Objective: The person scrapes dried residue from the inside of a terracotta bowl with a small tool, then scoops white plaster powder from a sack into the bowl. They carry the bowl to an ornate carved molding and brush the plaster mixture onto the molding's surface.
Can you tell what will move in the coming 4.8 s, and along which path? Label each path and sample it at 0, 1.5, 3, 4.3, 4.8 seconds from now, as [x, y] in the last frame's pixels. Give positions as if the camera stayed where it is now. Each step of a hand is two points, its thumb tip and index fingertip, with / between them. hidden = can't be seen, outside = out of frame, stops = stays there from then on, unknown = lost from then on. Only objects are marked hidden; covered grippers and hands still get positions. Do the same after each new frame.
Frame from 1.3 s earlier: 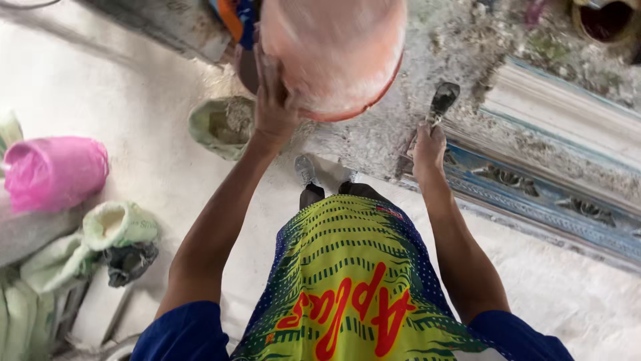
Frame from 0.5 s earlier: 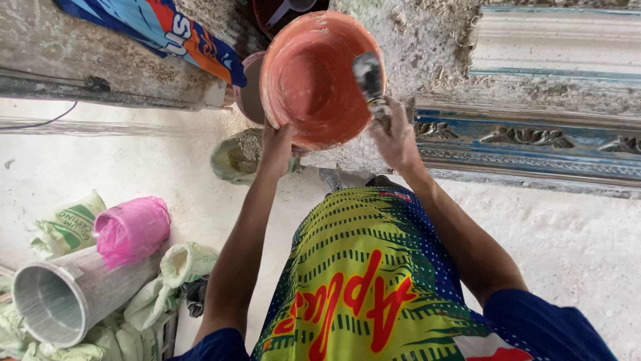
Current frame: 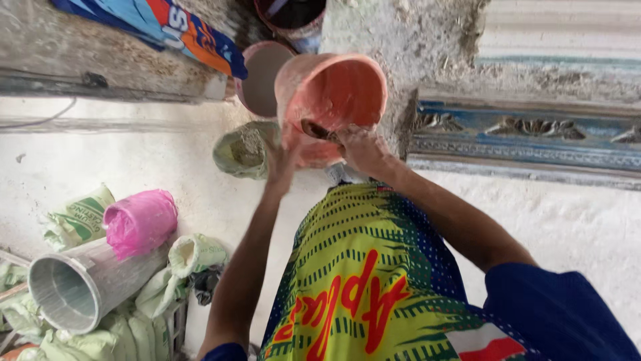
small metal scraping tool: [320, 131] [320, 124] [312, 124] [323, 157] [320, 132]
left hand: [304, 129]/[280, 115] [314, 153]/[279, 133] [307, 160]/[276, 133] [304, 142]/[280, 123] [317, 135]/[285, 109]
right hand: [334, 142]/[341, 127] [324, 143]/[310, 124] [320, 144]/[304, 129] [310, 141]/[302, 139] [322, 133]/[314, 123]

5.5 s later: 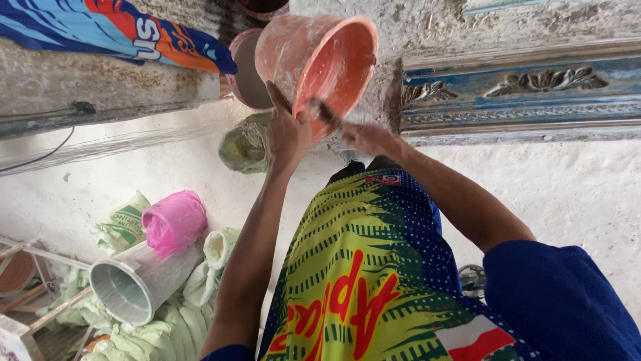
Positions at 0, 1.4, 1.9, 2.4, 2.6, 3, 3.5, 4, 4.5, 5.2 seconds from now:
terracotta-colored bowl: [317, 73] [318, 71] [318, 76] [320, 74] [319, 72] [317, 76] [309, 96] [310, 95] [305, 108] [307, 101]
small metal scraping tool: [327, 114] [337, 113] [339, 94] [340, 99] [340, 101] [328, 123] [356, 108] [336, 146] [316, 145] [337, 128]
left hand: [300, 115]/[261, 85] [303, 109]/[264, 79] [308, 105]/[263, 78] [304, 108]/[265, 80] [306, 107]/[263, 77] [303, 118]/[263, 91] [302, 138]/[271, 119] [303, 140]/[275, 126] [305, 139]/[307, 138] [305, 142]/[288, 129]
right hand: [346, 128]/[337, 117] [349, 118]/[347, 115] [356, 106]/[358, 91] [365, 90]/[365, 53] [368, 104]/[356, 82] [342, 136]/[334, 110] [359, 134]/[361, 128] [353, 155]/[349, 145] [338, 157]/[328, 142] [341, 141]/[340, 131]

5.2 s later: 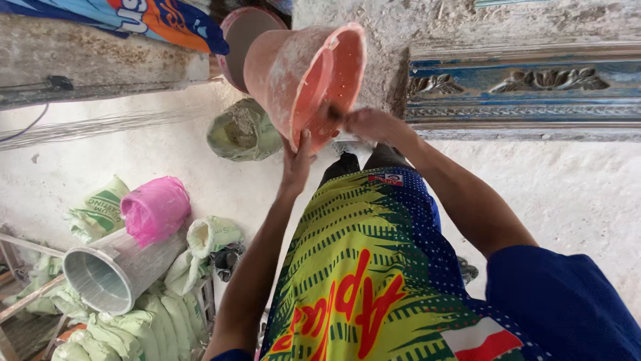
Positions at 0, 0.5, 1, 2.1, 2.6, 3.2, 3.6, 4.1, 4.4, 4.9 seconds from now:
terracotta-colored bowl: [306, 85] [307, 62] [304, 76] [298, 82] [299, 77] [301, 74] [303, 70] [312, 72] [299, 65] [189, 135]
small metal scraping tool: [337, 115] [353, 81] [342, 113] [343, 102] [308, 135] [310, 60] [302, 75] [291, 95] [284, 108] [302, 95]
left hand: [304, 128]/[285, 115] [304, 115]/[277, 102] [304, 123]/[282, 114] [298, 130]/[271, 119] [305, 131]/[285, 126] [298, 124]/[260, 111] [292, 122]/[262, 96] [292, 119]/[255, 95] [266, 124]/[241, 112] [221, 169]/[209, 164]
right hand: [340, 129]/[339, 118] [361, 116]/[354, 98] [360, 135]/[358, 116] [344, 125]/[344, 105] [327, 145]/[323, 142] [322, 88]/[318, 59] [328, 72]/[303, 37] [330, 73]/[327, 50] [305, 117]/[296, 116] [337, 111]/[310, 93]

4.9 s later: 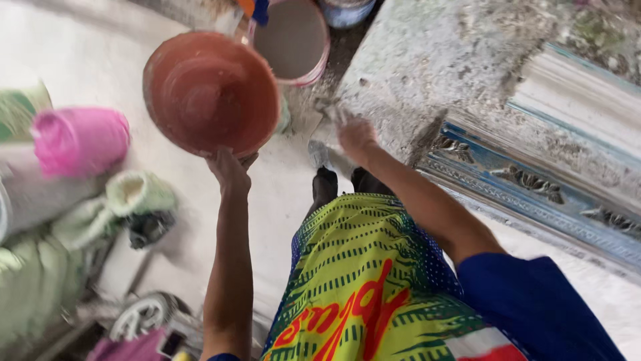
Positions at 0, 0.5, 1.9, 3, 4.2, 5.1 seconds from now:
terracotta-colored bowl: [211, 95] [221, 106] [158, 95] [376, 29] [327, 67] [349, 64]
small metal scraping tool: [330, 109] [324, 112] hidden [457, 120] [595, 126] outside
left hand: [231, 144]/[216, 132] [235, 157]/[232, 147] [154, 137]/[126, 129] [329, 69]/[346, 78] [308, 129]/[306, 113] [349, 142]/[339, 122]
right hand: [355, 138]/[338, 111] [334, 120]/[336, 116] [243, 64]/[246, 67] [432, 139]/[429, 146] [570, 135]/[584, 131] outside

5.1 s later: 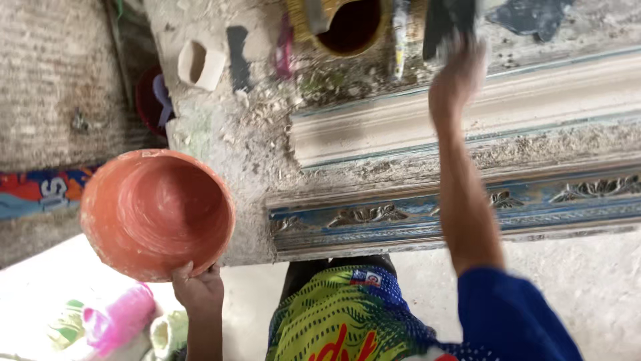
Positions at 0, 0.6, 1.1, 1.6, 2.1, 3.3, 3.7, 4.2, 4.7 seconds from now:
terracotta-colored bowl: [157, 215] [125, 253] [104, 257] [108, 261] [110, 248] [101, 285] [93, 268] [84, 303] [79, 337]
dark flat rectangular scraper: [449, 25] [261, 99] [237, 125] [213, 173] [218, 177] [227, 221] [291, 217] [290, 206] [233, 214]
left hand: [191, 266]/[184, 251] [164, 294]/[161, 282] [131, 301]/[134, 287] [126, 301]/[127, 286] [128, 297]/[128, 285] [126, 327]/[129, 312] [118, 318]/[118, 303] [109, 342]/[111, 329] outside/[117, 355]
right hand: [462, 47]/[460, 40] [295, 107]/[293, 95] [265, 128]/[255, 118] [223, 160]/[229, 151] [257, 175]/[264, 167] [241, 228]/[240, 217] [296, 229]/[298, 217] [293, 222]/[303, 212] [245, 228]/[255, 204]

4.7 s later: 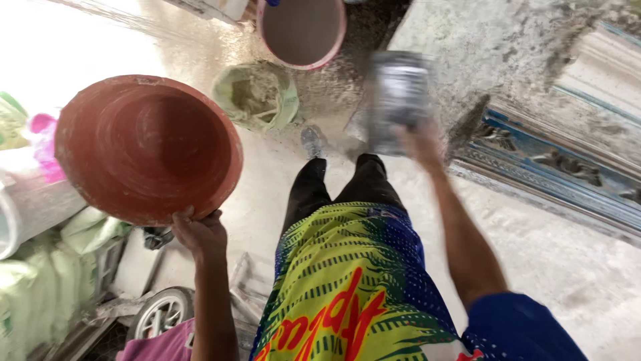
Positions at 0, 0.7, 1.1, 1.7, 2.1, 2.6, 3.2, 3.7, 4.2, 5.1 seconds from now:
terracotta-colored bowl: [148, 149] [203, 91] [203, 48] [188, 29] [349, 29] [429, 50] [455, 52] [461, 60] [472, 63] [491, 41]
dark flat rectangular scraper: [399, 103] [467, 140] [344, 96] [354, 91] [436, 150] outside outside stops
left hand: [192, 206]/[183, 195] [225, 162]/[225, 150] [224, 138]/[218, 119] [219, 112]/[209, 88] [306, 95]/[298, 73] [392, 96]/[390, 79] [427, 88]/[418, 90] [430, 76]/[418, 81] [440, 88]/[433, 91] [438, 77]/[434, 73]
right hand: [397, 126]/[429, 106] [440, 152]/[456, 142] [351, 140]/[364, 106] [364, 125]/[361, 99] [423, 177]/[427, 171] outside outside outside unknown

